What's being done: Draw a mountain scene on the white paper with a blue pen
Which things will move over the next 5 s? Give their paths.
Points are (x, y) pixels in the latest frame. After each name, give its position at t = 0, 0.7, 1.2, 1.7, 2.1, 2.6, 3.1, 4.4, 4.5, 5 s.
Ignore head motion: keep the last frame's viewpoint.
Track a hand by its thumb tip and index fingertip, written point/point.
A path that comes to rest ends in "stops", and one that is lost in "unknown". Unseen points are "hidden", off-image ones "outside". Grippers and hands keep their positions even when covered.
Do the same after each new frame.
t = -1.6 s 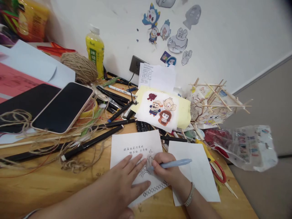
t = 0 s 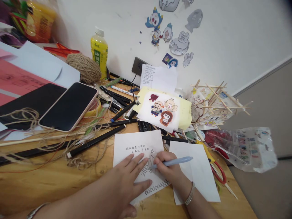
light blue pen: (172, 162) (173, 161) (182, 155) (195, 155) (173, 160) (170, 162) (177, 159) (177, 158) (179, 160) (178, 168)
white paper with mountain sketch and writing: (141, 167) (140, 167) (140, 168) (141, 164) (142, 163) (144, 161) (150, 155) (152, 162) (153, 164) (155, 173)
left hand: (136, 215)/(152, 183) (134, 214)/(152, 182) (140, 189)/(150, 172) (125, 142)/(126, 137) (129, 141)/(127, 134) (127, 142)/(130, 134) (134, 162)/(139, 155) (131, 200)/(149, 170) (131, 206)/(149, 174) (133, 215)/(150, 178)
right hand: (154, 158)/(160, 170) (155, 157)/(161, 168) (168, 147)/(171, 158) (186, 139)/(184, 141) (166, 144)/(162, 146) (168, 147)/(163, 147) (175, 143)/(172, 142) (154, 150)/(159, 155) (155, 153)/(160, 157) (155, 160)/(165, 172)

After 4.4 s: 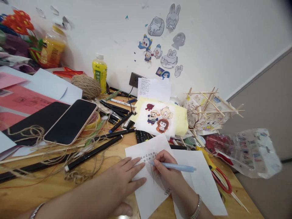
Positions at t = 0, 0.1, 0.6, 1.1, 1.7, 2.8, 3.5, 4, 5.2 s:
light blue pen: (174, 166) (176, 169) (176, 177) (176, 179) (175, 180) (176, 178) (175, 179) (175, 179) (175, 177)
white paper with mountain sketch and writing: (151, 172) (151, 175) (153, 185) stops
left hand: (130, 216)/(147, 181) outside/(147, 185) outside/(149, 190) outside/(148, 190) outside/(148, 188) outside/(148, 190) outside/(148, 189) stops
right hand: (151, 159)/(157, 165) (152, 162)/(157, 166) (153, 170)/(163, 183) (155, 171)/(163, 184) (154, 172)/(162, 185) (155, 169)/(162, 182) (154, 171)/(163, 184) (153, 171)/(162, 184) (155, 168)/(162, 179)

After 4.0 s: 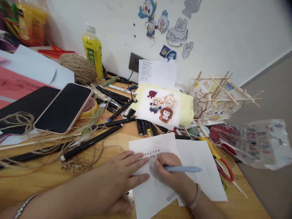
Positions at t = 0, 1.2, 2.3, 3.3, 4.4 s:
light blue pen: (178, 168) (177, 166) (180, 165) (200, 159) (171, 163)
white paper with mountain sketch and writing: (155, 173) (155, 172) (155, 173) (153, 161) (154, 160)
right hand: (155, 160)/(164, 173) (157, 157)/(165, 168) (159, 156)/(167, 167) (182, 139)/(181, 144) (153, 155)/(158, 167)

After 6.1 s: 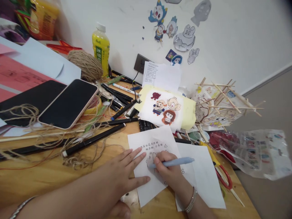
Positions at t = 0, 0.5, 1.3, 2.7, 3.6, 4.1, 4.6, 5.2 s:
light blue pen: (172, 162) (172, 164) (172, 164) (173, 164) (175, 171) (174, 171) (175, 170) (178, 169)
left hand: (128, 213)/(152, 179) (130, 218)/(153, 186) (130, 216)/(152, 187) (127, 216)/(152, 185) (125, 218)/(153, 185) (124, 214)/(152, 186) (124, 216)/(152, 186) outside/(151, 186)
right hand: (155, 158)/(161, 170) (154, 158)/(160, 170) (152, 159)/(163, 172) (154, 158)/(162, 169) (154, 165)/(161, 178) (154, 166)/(163, 179) (155, 164)/(164, 178) (158, 160)/(164, 175)

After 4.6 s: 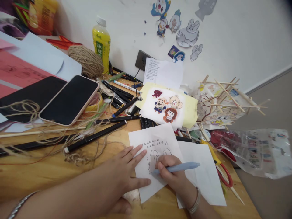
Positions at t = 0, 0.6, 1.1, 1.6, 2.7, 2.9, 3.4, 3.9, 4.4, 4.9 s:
light blue pen: (176, 168) (179, 166) (177, 166) (177, 166) (176, 166) (176, 167) (178, 166) (175, 161) stops
left hand: (125, 211)/(152, 183) (126, 215)/(152, 182) (129, 206)/(153, 182) (128, 215)/(153, 183) (132, 211)/(152, 182) (126, 211)/(152, 183) (122, 213)/(150, 184) (126, 216)/(152, 184) (127, 209)/(153, 179) (127, 209)/(153, 179)
right hand: (156, 162)/(164, 175) (159, 158)/(164, 172) (158, 157)/(161, 171) (159, 158)/(162, 171) (157, 162)/(165, 174) (157, 162)/(167, 174) (159, 160)/(165, 173) (157, 155)/(162, 167) (157, 154)/(160, 165) (157, 154)/(159, 166)

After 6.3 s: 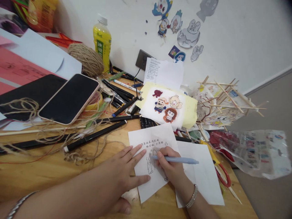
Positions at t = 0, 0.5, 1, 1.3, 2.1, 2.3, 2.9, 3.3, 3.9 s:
light blue pen: (176, 159) (175, 159) (176, 158) (175, 158) (175, 161) (175, 161) (175, 160) (184, 156) (184, 153)
white paper with mountain sketch and writing: (154, 160) (154, 160) (154, 160) (154, 160) (154, 160) (154, 160) (154, 160) (153, 160) (151, 150)
left hand: (125, 207)/(151, 179) (128, 214)/(151, 179) (125, 209)/(152, 178) (123, 209)/(151, 179) (125, 208)/(151, 178) (122, 212)/(149, 180) (123, 210)/(150, 178) (126, 210)/(151, 180) (134, 168)/(133, 140)
right hand: (158, 152)/(160, 163) (158, 152)/(161, 163) (158, 153)/(162, 164) (158, 153)/(163, 166) (156, 154)/(159, 164) (156, 154)/(159, 164) (156, 154)/(159, 165) (168, 145)/(169, 158) (177, 140)/(175, 136)

